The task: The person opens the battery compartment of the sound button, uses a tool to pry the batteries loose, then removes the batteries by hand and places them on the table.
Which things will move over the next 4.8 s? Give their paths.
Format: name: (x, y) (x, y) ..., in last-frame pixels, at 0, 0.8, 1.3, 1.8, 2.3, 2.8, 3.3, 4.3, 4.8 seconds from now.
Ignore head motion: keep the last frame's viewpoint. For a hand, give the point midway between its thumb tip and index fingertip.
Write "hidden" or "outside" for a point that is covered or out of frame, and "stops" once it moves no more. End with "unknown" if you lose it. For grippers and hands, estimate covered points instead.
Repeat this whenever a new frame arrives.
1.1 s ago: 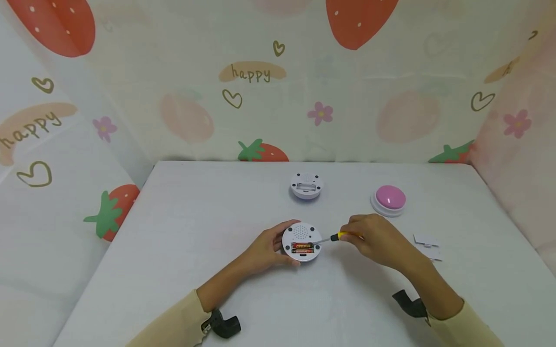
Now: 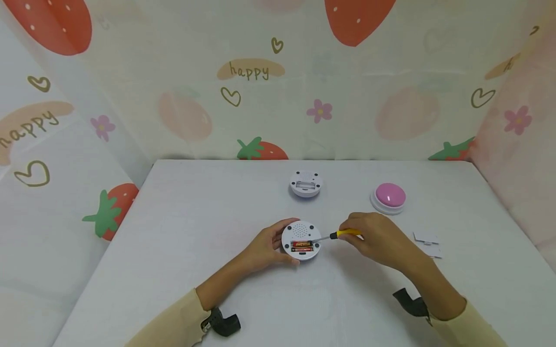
right hand: (333, 233) (331, 236) (328, 241) (329, 240) (330, 240) (330, 239) (330, 239) (330, 239) (324, 241)

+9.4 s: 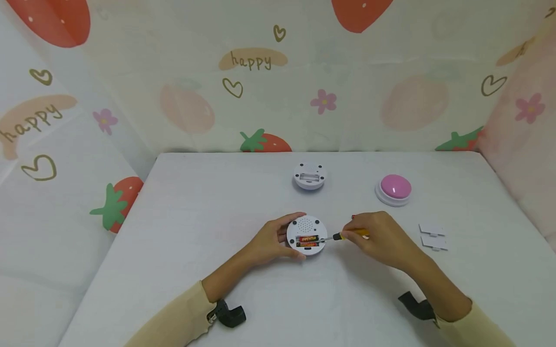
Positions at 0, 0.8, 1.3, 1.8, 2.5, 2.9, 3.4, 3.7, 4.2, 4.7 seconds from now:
yellow and black screwdriver: (341, 235) (341, 235) (341, 233) (341, 235) (341, 236) (337, 235) (326, 237) (329, 235) (340, 234) (342, 234)
right hand: (335, 232) (335, 233) (335, 232) (335, 233) (336, 234) (331, 236) (325, 236) (325, 232) (332, 231) (334, 231)

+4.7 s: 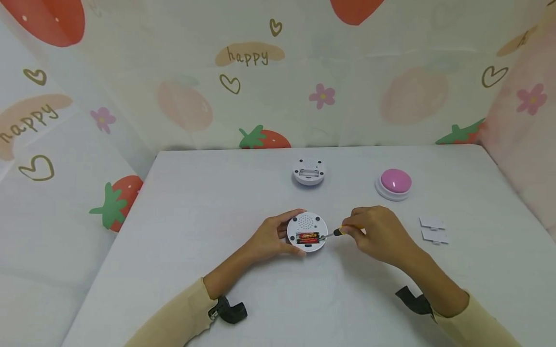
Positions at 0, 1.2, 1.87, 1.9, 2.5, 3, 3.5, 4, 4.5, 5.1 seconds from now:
yellow and black screwdriver: (341, 230) (340, 230) (344, 230) (344, 230) (346, 231) (346, 231) (341, 230) (337, 232) (326, 236) (338, 234)

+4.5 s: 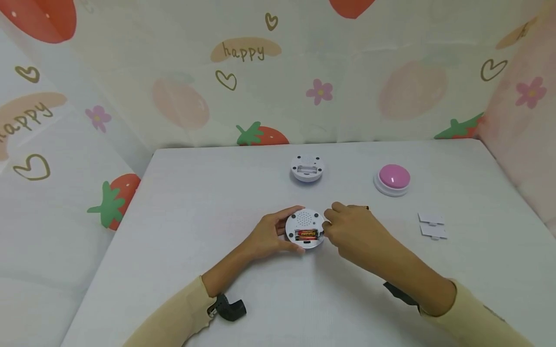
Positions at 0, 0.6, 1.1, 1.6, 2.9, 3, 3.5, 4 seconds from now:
yellow and black screwdriver: (324, 232) (336, 231) (339, 231) (340, 232) (339, 235) (340, 235) (341, 235) (338, 231)

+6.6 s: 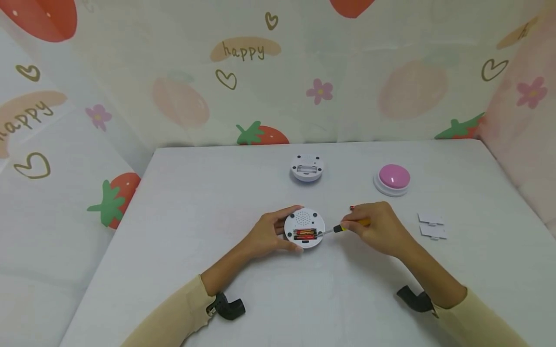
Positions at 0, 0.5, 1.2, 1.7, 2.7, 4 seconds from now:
yellow and black screwdriver: (342, 227) (344, 229) (344, 230) (344, 229) (349, 225) (373, 247)
right hand: (335, 221) (337, 222) (337, 222) (337, 222) (342, 219) (363, 244)

